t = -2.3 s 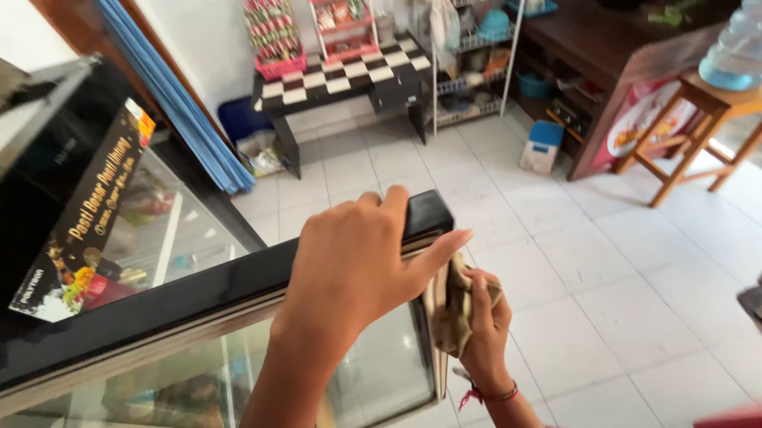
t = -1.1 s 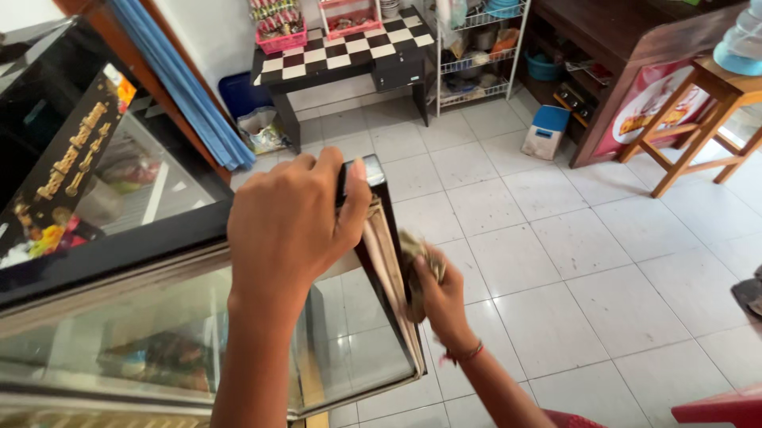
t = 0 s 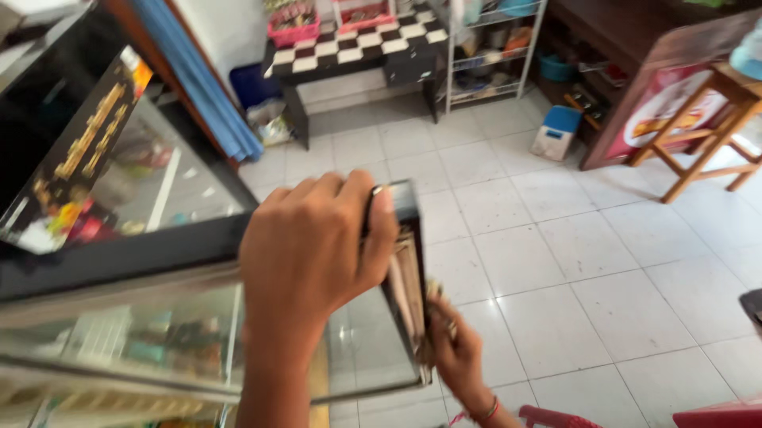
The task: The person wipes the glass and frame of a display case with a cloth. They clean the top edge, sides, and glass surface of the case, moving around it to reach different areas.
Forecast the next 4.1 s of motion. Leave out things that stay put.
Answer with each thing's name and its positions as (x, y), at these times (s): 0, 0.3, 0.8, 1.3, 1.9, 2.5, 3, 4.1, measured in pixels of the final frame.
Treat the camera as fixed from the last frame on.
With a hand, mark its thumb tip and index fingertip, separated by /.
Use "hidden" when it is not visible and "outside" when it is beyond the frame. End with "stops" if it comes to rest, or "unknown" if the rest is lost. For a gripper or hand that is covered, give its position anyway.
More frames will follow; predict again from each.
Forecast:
olive-beige cleaning cloth: (436, 311) (437, 175) (454, 252) (449, 323) (473, 203) (448, 326) (456, 195) (454, 340)
black-framed glass display case door: (226, 309) (221, 294) (231, 275) (255, 276) (244, 262) (240, 253) (240, 268) (247, 289)
left hand: (382, 191)/(356, 209) (383, 180)/(362, 199) (401, 198)/(368, 213) (407, 194)/(379, 208) (414, 191)/(390, 200) (396, 188)/(379, 201) (403, 199)/(381, 208) (392, 226)/(376, 220)
right hand: (436, 319)/(433, 298) (449, 215)/(447, 183) (450, 283)/(444, 252) (448, 323)/(444, 302) (465, 242)/(471, 214) (449, 344)/(444, 326) (465, 241)/(509, 194) (451, 344)/(455, 318)

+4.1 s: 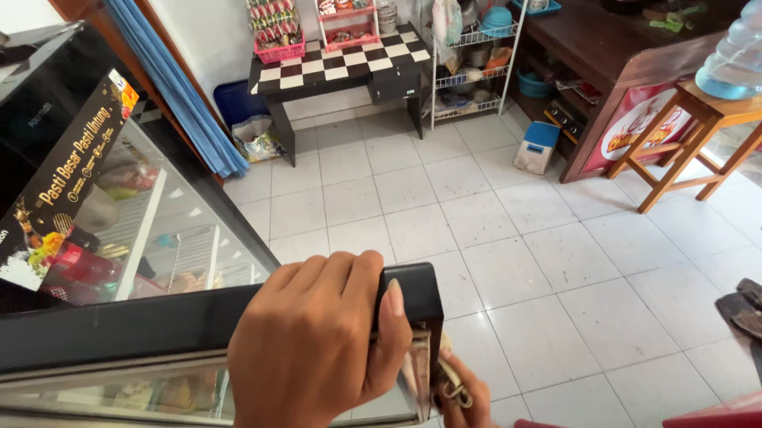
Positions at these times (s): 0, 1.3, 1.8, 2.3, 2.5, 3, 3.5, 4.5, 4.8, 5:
olive-beige cleaning cloth: (449, 374) (451, 347) (415, 372) (443, 394) (449, 376) (455, 309) (447, 383) (229, 271) (26, 312) outside
black-framed glass display case door: (220, 369) (226, 363) (258, 344) (235, 341) (225, 344) (225, 347) (222, 358) (97, 409) outside outside
left hand: (387, 285)/(369, 273) (340, 343)/(332, 316) (323, 313)/(318, 290) (361, 286)/(350, 266) (375, 275)/(356, 258) (395, 259)/(369, 262) (397, 243)/(370, 258) outside outside outside
right hand: (446, 380)/(449, 351) (456, 373)/(459, 345) (428, 397)/(426, 363) (448, 400)/(439, 366) (445, 373)/(441, 356) (457, 322)/(450, 267) (448, 374)/(435, 340) (232, 315)/(200, 269) (19, 377)/outside outside

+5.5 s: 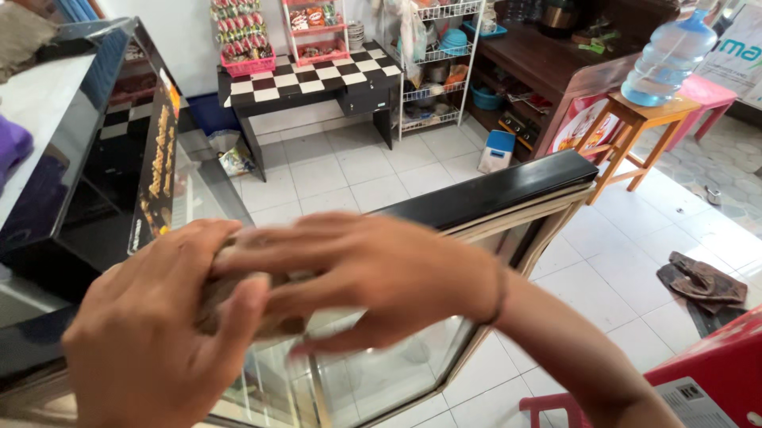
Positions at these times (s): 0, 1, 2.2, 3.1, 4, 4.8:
olive-beige cleaning cloth: (244, 297) (237, 288) (367, 262) (471, 245) (475, 235) (499, 277)
black-framed glass display case door: (357, 333) (361, 323) (390, 331) (363, 351) (363, 351) (380, 348)
left hand: (264, 271)/(225, 221) (221, 250)/(200, 253) (344, 238)/(324, 247) (412, 243)/(368, 185) (412, 217)/(375, 149) (379, 247)/(374, 210)
right hand: (301, 356)/(253, 308) (344, 265)/(431, 231) (495, 225)/(547, 225) (560, 234)/(529, 181) (448, 166)/(449, 134) (477, 259)/(495, 228)

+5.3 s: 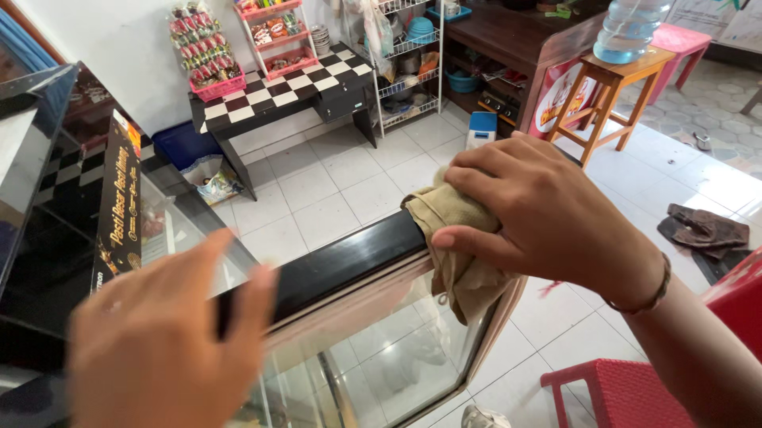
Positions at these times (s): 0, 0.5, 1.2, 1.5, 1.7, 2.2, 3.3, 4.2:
olive-beige cleaning cloth: (458, 244) (281, 269) (370, 273) (470, 219) (452, 247) (251, 261) (287, 270) (339, 232)
black-framed glass display case door: (345, 351) (342, 354) (343, 350) (342, 341) (343, 347) (342, 338) (357, 330) (324, 343)
left hand: (266, 252)/(236, 224) (222, 273)/(215, 305) (213, 287)/(212, 244) (203, 294)/(201, 253) (211, 288)/(203, 251) (215, 265)/(210, 230) (84, 326)/(102, 276) (214, 287)/(192, 287)
right hand: (434, 241)/(450, 183) (293, 300)/(292, 280) (386, 279)/(357, 231) (470, 193)/(460, 173) (441, 206)/(429, 192) (243, 307)/(238, 267) (276, 317)/(269, 299) (368, 261)/(320, 232)

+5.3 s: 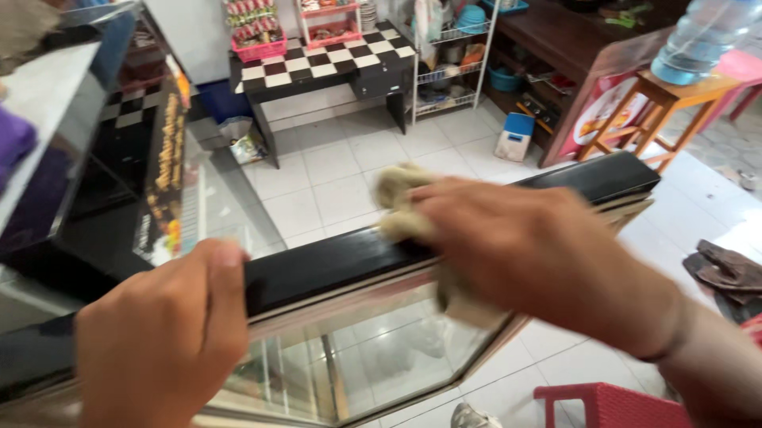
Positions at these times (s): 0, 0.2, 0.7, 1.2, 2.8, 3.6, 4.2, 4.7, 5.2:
olive-beige cleaning cloth: (423, 232) (571, 186) (568, 263) (519, 290) (443, 221) (415, 245) (300, 297) (526, 198) (451, 289)
black-framed glass display case door: (357, 339) (354, 332) (416, 317) (484, 216) (486, 267) (406, 311) (388, 343) (384, 319) (417, 276)
left hand: (223, 249)/(228, 266) (190, 280)/(188, 279) (416, 270)/(372, 241) (625, 127)/(552, 150) (412, 183)/(377, 191) (351, 225)/(326, 218) (247, 354)/(230, 300) (300, 321)/(296, 268) (418, 219)/(397, 173)
right hand: (446, 240)/(427, 214) (563, 180)/(549, 156) (583, 265)/(576, 261) (525, 262)/(514, 255) (411, 268)/(415, 265) (401, 273)/(398, 251) (282, 355)/(264, 327) (481, 226)/(493, 201) (443, 289)/(452, 267)

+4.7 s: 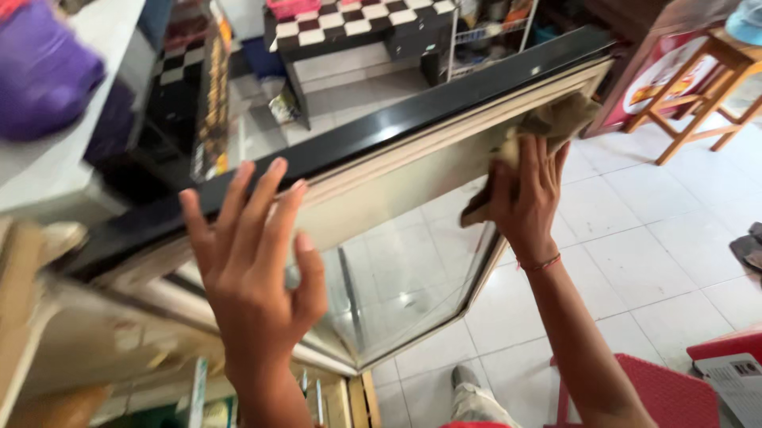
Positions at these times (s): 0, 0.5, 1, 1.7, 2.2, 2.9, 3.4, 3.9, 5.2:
olive-beige cleaning cloth: (536, 143) (461, 240) (498, 146) (469, 211) (334, 286) (340, 296) (501, 197) (407, 273) (438, 256)
black-framed glass display case door: (381, 232) (416, 201) (429, 165) (428, 172) (422, 210) (370, 265) (339, 280) (362, 270) (395, 235)
left hand: (306, 227)/(304, 181) (421, 149)/(402, 103) (428, 129)/(417, 90) (422, 128)/(413, 87) (448, 176)/(458, 120) (261, 233)/(236, 181) (269, 252)/(225, 209) (267, 248)/(231, 208) (386, 267)/(366, 233)
right hand: (490, 171)/(502, 144) (453, 240)/(463, 219) (487, 146)/(508, 119) (447, 225)/(456, 205) (358, 287)/(352, 270) (298, 329)/(272, 315) (450, 204)/(471, 176) (389, 289)/(380, 270) (387, 273)/(407, 239)

